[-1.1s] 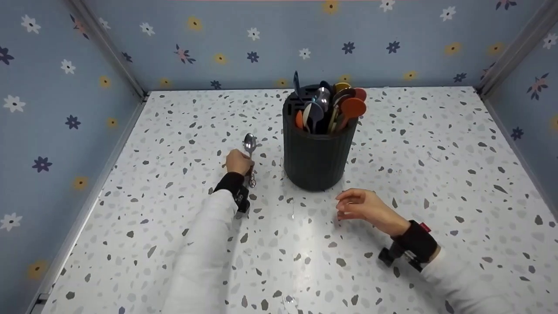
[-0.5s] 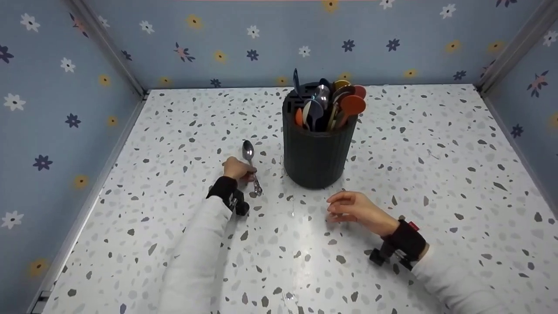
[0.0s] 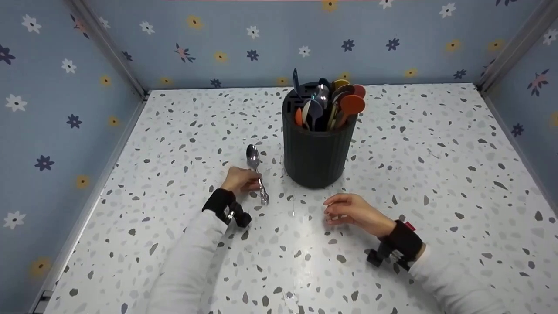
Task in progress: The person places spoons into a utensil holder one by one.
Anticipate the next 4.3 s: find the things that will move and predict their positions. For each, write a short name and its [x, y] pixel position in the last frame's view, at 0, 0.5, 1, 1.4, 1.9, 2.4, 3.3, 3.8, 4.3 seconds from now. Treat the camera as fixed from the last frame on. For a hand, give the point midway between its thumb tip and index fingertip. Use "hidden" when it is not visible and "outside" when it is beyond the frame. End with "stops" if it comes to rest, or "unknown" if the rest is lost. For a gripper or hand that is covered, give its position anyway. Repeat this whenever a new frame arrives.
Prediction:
silver spoon with ornate handle: [258, 174] [274, 182] [285, 186] [291, 187] [294, 180] [299, 167] [309, 106] [309, 89] [307, 90]
left hand: [254, 172] [269, 180] [282, 185] [288, 187] [291, 179] [294, 166] [305, 109] [306, 89] [304, 86]
right hand: [320, 204] [314, 205] [303, 205] [296, 210] [297, 201] [299, 189] [310, 136] [311, 116] [309, 113]

